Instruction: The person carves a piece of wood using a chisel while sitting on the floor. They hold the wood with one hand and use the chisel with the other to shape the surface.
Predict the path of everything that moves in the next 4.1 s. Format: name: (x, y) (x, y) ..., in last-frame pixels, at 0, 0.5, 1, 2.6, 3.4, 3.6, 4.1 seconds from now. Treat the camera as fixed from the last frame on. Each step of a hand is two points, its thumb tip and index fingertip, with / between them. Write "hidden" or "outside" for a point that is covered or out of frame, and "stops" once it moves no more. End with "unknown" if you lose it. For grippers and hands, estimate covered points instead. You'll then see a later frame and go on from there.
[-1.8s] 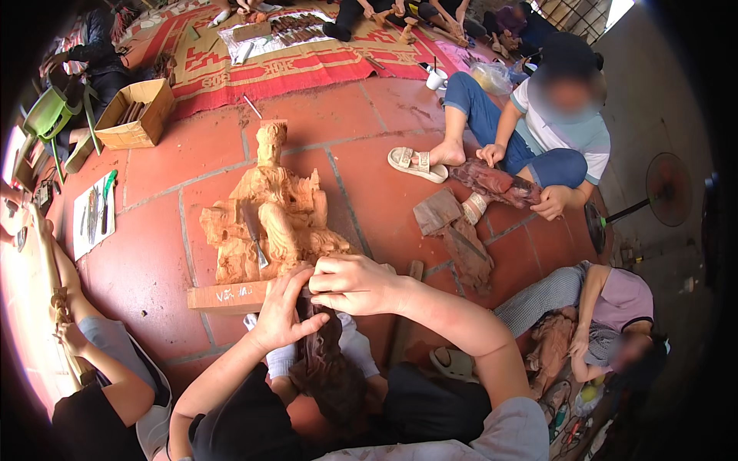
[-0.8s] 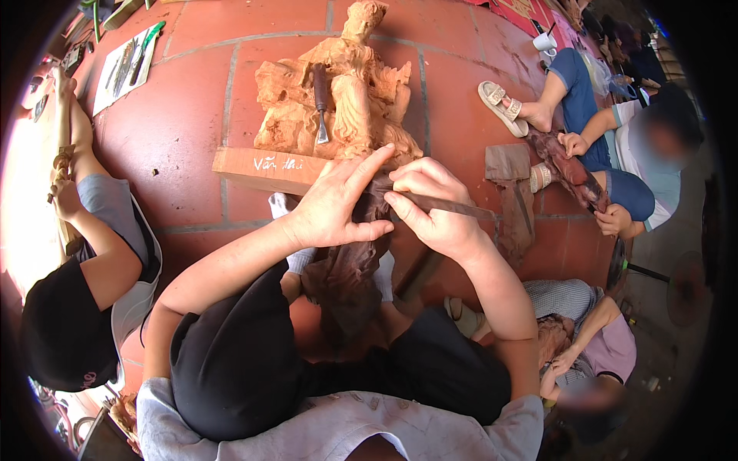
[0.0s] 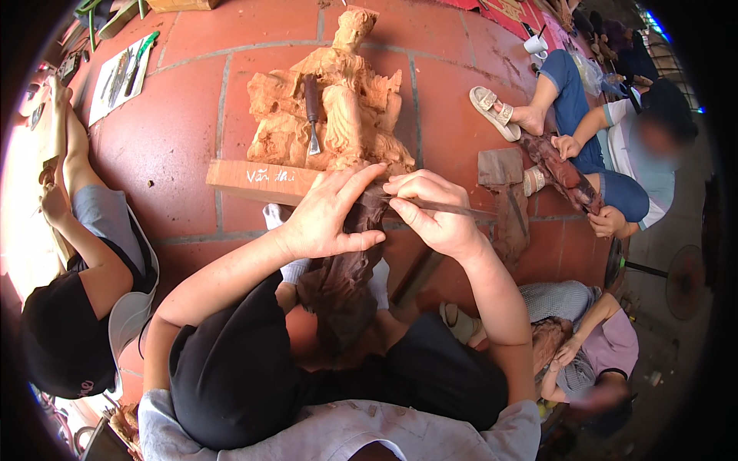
flat metal chisel blade: (441, 206) (416, 218) (444, 201) (402, 201) (460, 192) (455, 215) (409, 227)
right hand: (393, 204)/(397, 195) (385, 212)/(390, 204) (395, 200)/(400, 197) (378, 201)/(386, 199) (415, 193)/(422, 191) (406, 210)/(415, 204) (385, 213)/(387, 209)

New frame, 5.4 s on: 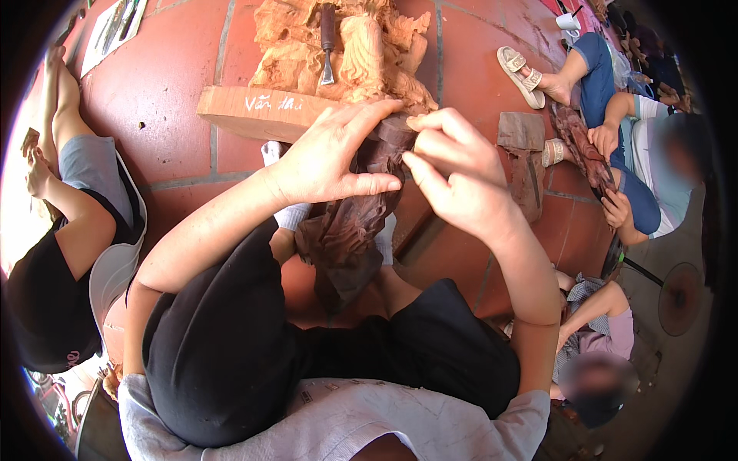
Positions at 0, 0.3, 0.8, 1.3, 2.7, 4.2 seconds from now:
flat metal chisel blade: (452, 173) (455, 188) (411, 163) (334, 112) (336, 108) (417, 155)
left hand: (393, 189)/(396, 102) (393, 192)/(395, 105) (379, 188)/(380, 105) (355, 167)/(348, 93) (348, 163)/(341, 95) (383, 187)/(388, 107)
right hand: (413, 158)/(420, 151) (410, 165)/(419, 162) (392, 161)/(398, 157) (354, 149)/(353, 135) (355, 143)/(348, 127) (397, 158)/(401, 149)

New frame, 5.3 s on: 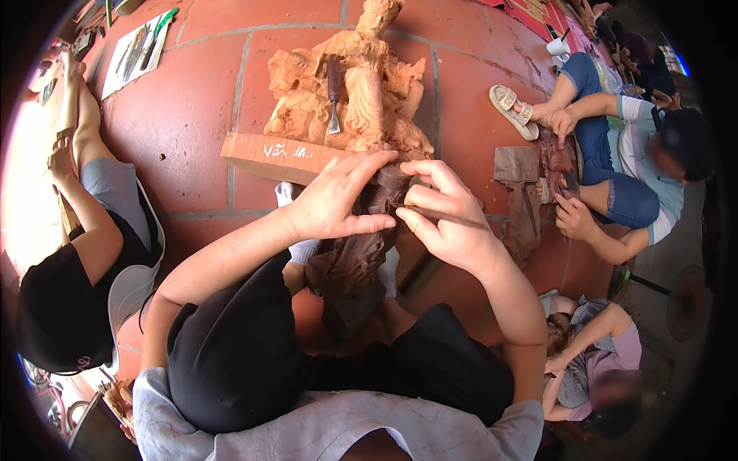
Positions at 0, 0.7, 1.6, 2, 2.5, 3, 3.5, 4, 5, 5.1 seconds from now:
flat metal chisel blade: (444, 216) (459, 196) (464, 185) (449, 176) (445, 192) (436, 212) (409, 189) (412, 196) (428, 196) (431, 183)
right hand: (409, 204)/(418, 201) (415, 203)/(424, 201) (414, 192)/(418, 184) (418, 187)/(422, 182) (410, 191)/(416, 184) (406, 197)/(411, 190) (393, 193)/(402, 189) (396, 193)/(407, 191) (401, 192)/(410, 190) (402, 190)/(414, 188)

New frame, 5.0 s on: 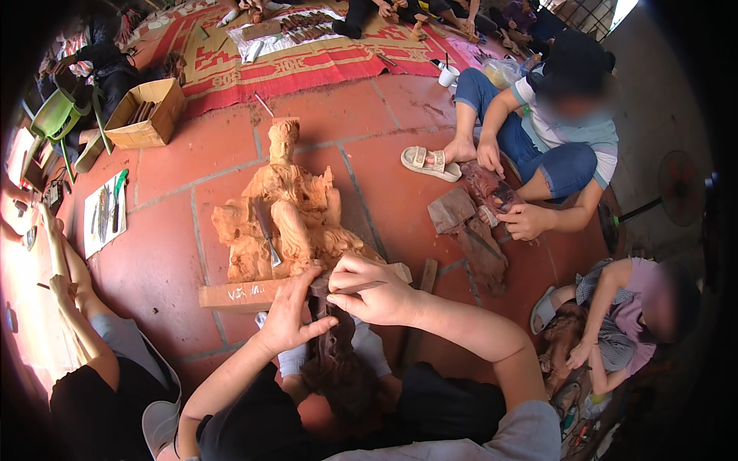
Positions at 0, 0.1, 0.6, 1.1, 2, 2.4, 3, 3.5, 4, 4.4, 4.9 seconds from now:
flat metal chisel blade: (357, 288) (356, 277) (363, 279) (362, 276) (347, 290) (350, 286) (345, 293) (362, 281) (357, 284) (379, 292) (349, 290)

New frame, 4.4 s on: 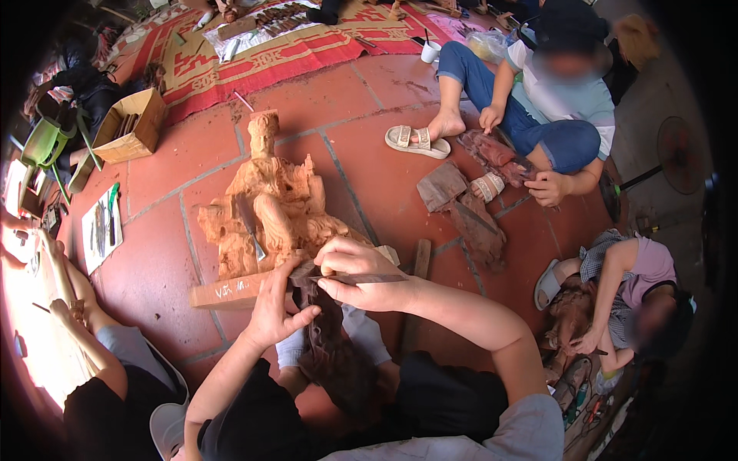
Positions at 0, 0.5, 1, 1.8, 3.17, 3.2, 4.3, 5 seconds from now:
flat metal chisel blade: (360, 279) (330, 278) (342, 275) (346, 260) (350, 284) (348, 282) (355, 254) (368, 269)

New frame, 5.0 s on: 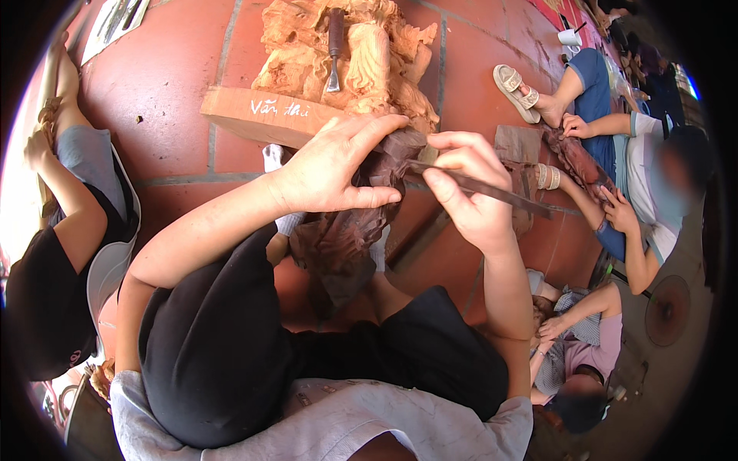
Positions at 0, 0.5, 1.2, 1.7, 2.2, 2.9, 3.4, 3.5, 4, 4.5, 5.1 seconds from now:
flat metal chisel blade: (484, 189) (501, 187) (480, 182) (463, 185) (468, 141) (458, 130) (487, 140) (475, 147) (448, 163) (443, 155) (439, 157)
left hand: (392, 200)/(403, 118) (350, 119)/(362, 73) (347, 122)/(363, 95) stops
right hand: (436, 166)/(445, 165) (451, 174)/(458, 171) (429, 174)/(442, 172) (415, 193)/(422, 180) (415, 165)/(419, 156) (409, 166)/(422, 151) (431, 158)/(439, 158) (433, 162)/(438, 154) (407, 192)/(415, 182) (402, 189)/(412, 182) (399, 189)/(405, 177)

